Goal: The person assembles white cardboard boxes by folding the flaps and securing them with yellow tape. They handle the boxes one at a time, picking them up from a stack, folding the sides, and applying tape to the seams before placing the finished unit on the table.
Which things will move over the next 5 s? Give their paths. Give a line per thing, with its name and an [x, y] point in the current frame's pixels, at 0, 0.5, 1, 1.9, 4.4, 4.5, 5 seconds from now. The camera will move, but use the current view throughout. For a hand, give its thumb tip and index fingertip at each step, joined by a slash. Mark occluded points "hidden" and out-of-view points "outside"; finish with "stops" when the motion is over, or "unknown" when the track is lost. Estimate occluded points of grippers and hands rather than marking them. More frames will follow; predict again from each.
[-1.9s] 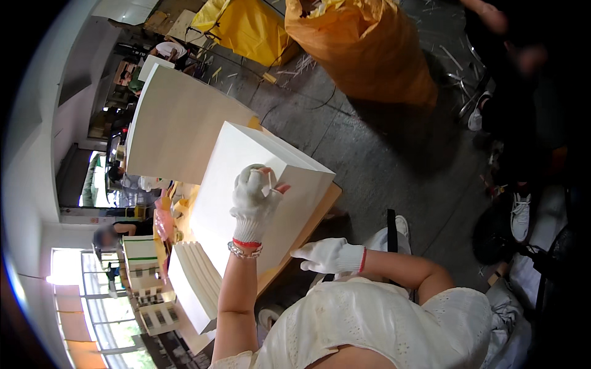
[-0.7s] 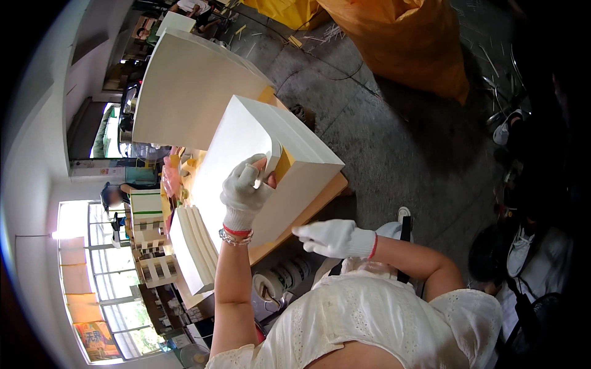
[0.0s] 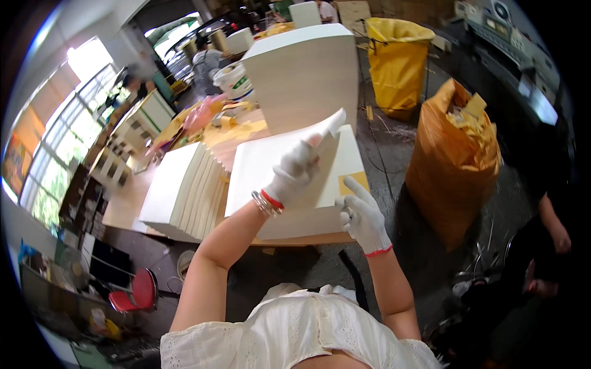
bundle of white paper sheets: [272, 164] [177, 145] [140, 131] [170, 185] [170, 180] stops
left hand: [313, 160]/[310, 145] [144, 143]/[142, 143] [124, 146]/[122, 146] [143, 197]/[141, 190] [237, 190]/[244, 179] [244, 188]/[249, 177] [326, 191]/[331, 187]
right hand: [350, 196]/[345, 181] [240, 226]/[233, 203] [224, 223]/[226, 189] [182, 192]/[189, 184] [232, 261]/[231, 236] [245, 265]/[245, 240] [286, 270]/[286, 244]

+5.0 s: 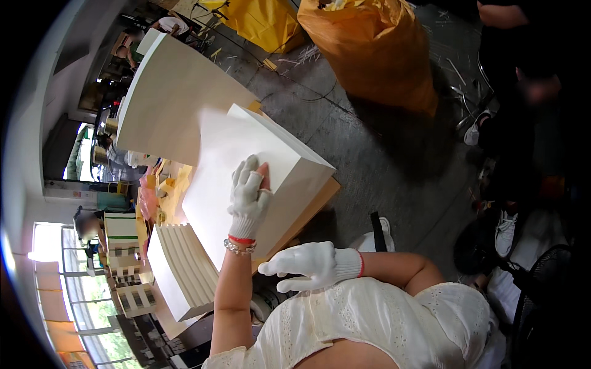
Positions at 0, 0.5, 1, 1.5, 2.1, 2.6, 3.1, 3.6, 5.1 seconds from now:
bundle of white paper sheets: [235, 175] [242, 164] [235, 165] [234, 165] [229, 182] [132, 229] [131, 268] [116, 247] [173, 283]
left hand: [263, 182]/[264, 174] [281, 170]/[283, 157] [278, 173]/[283, 157] [283, 173]/[283, 155] [283, 178]/[268, 155] [127, 253]/[120, 253] [119, 294]/[113, 290] [95, 283]/[78, 291] [185, 318]/[181, 314]
right hand: [283, 289]/[263, 268] [310, 262]/[293, 236] [307, 263]/[290, 239] [307, 258]/[291, 234] [291, 174]/[280, 172] [240, 243]/[221, 222] [239, 272]/[216, 254] [177, 271]/[172, 246] [199, 304]/[183, 295]

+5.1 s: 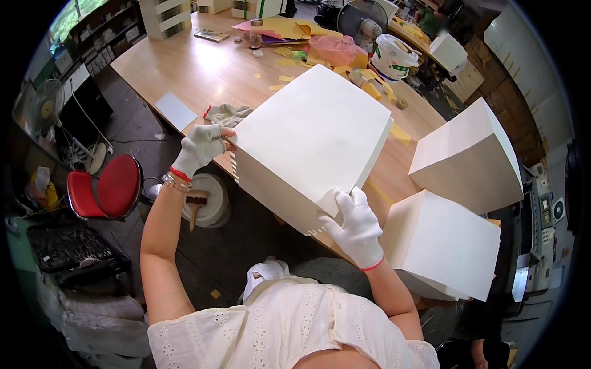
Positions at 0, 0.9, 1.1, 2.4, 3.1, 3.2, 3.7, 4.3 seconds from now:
bundle of white paper sheets: [314, 137] [341, 133] stops
bundle of white paper sheets: [451, 244] [451, 244] [451, 244] [452, 256] [452, 256] [452, 257] [453, 258] [453, 244]
left hand: [225, 142]/[233, 135] [279, 154]/[287, 132] [387, 227]/[401, 222] [443, 283]/[448, 283] [443, 283]/[448, 282] [444, 284]/[448, 283] [444, 286]/[450, 284] [446, 270]/[453, 266]
right hand: [325, 218]/[339, 192] [377, 231]/[397, 217] [407, 254]/[416, 250] [443, 304]/[443, 296] [439, 304]/[439, 295] [440, 304]/[439, 295] [443, 302]/[442, 293] [448, 298]/[447, 286]

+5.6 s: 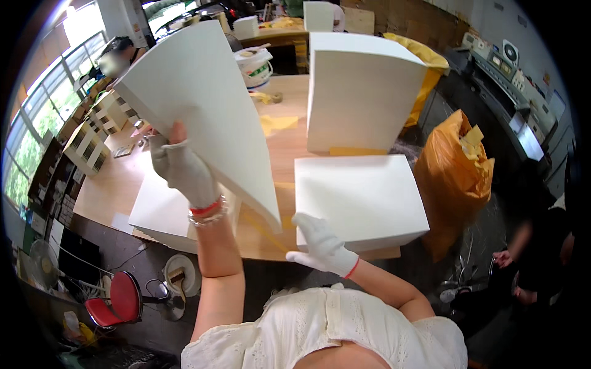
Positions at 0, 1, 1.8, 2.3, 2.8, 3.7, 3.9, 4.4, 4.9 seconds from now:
bundle of white paper sheets: [208, 115] [185, 180] [182, 185] [182, 181] [186, 180] [177, 171] stops
bundle of white paper sheets: [360, 198] [360, 198] [360, 198] [360, 198] [360, 198] [369, 186] stops
left hand: [180, 125]/[173, 118] [144, 221]/[142, 206] [145, 224]/[142, 211] [142, 204]/[145, 196] [140, 199]/[140, 193] [393, 224]/[399, 219] [390, 222]/[397, 220] [391, 221]/[398, 217] [394, 217]/[398, 212]
right hand: [292, 249]/[299, 216] [199, 213]/[210, 183] [200, 239]/[196, 213] [198, 246]/[194, 216] [197, 253]/[191, 222] [362, 280]/[362, 262] [376, 274]/[376, 258] [395, 263]/[396, 243] [390, 239]/[384, 233]

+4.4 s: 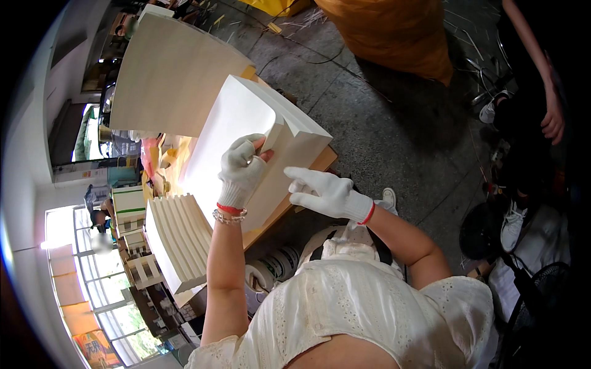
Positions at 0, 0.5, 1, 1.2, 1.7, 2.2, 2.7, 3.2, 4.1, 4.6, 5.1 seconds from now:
bundle of white paper sheets: [226, 140] [227, 139] [225, 140] [225, 140] [228, 148] [236, 146] [156, 178] [147, 220] [148, 228] [143, 222] [144, 221]
left hand: [263, 155]/[266, 143] [259, 150]/[262, 139] [262, 150]/[263, 139] [262, 150]/[263, 140] [269, 151]/[265, 141] [280, 146]/[264, 126] [148, 214]/[137, 211] [144, 257]/[141, 256] [146, 265]/[146, 265] [141, 261]/[137, 263] [135, 254]/[130, 254]
right hand: [295, 199]/[289, 170] [265, 182]/[269, 171] [266, 182]/[268, 165] [267, 183]/[267, 164] [275, 168]/[270, 153] [282, 148]/[275, 145] [264, 172]/[265, 149] [246, 231]/[224, 216] [240, 192]/[228, 180] [224, 222]/[212, 212] [237, 215]/[223, 209]

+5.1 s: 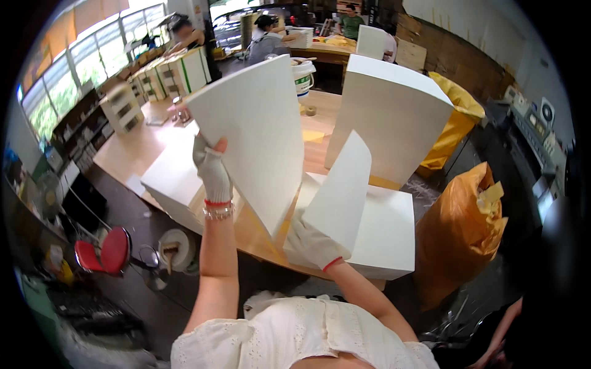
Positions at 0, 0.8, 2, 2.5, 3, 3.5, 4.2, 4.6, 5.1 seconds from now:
bundle of white paper sheets: [257, 134] [204, 102] [229, 73] [197, 154] [194, 154] [192, 160] [198, 149] stops
left hand: [225, 138]/[216, 125] [173, 100]/[168, 98] [209, 63]/[175, 37] [143, 162]/[143, 152] [153, 185]/[155, 172] [147, 183]/[152, 176] [126, 179]/[119, 163] [240, 225]/[248, 215] [377, 263]/[386, 254]
right hand: [298, 240]/[297, 224] [423, 231]/[411, 229] [247, 173]/[260, 148] [199, 177]/[210, 178] [191, 206]/[196, 188] [192, 209]/[193, 189] [256, 212]/[268, 195] [373, 245]/[383, 239] [411, 263]/[410, 251]

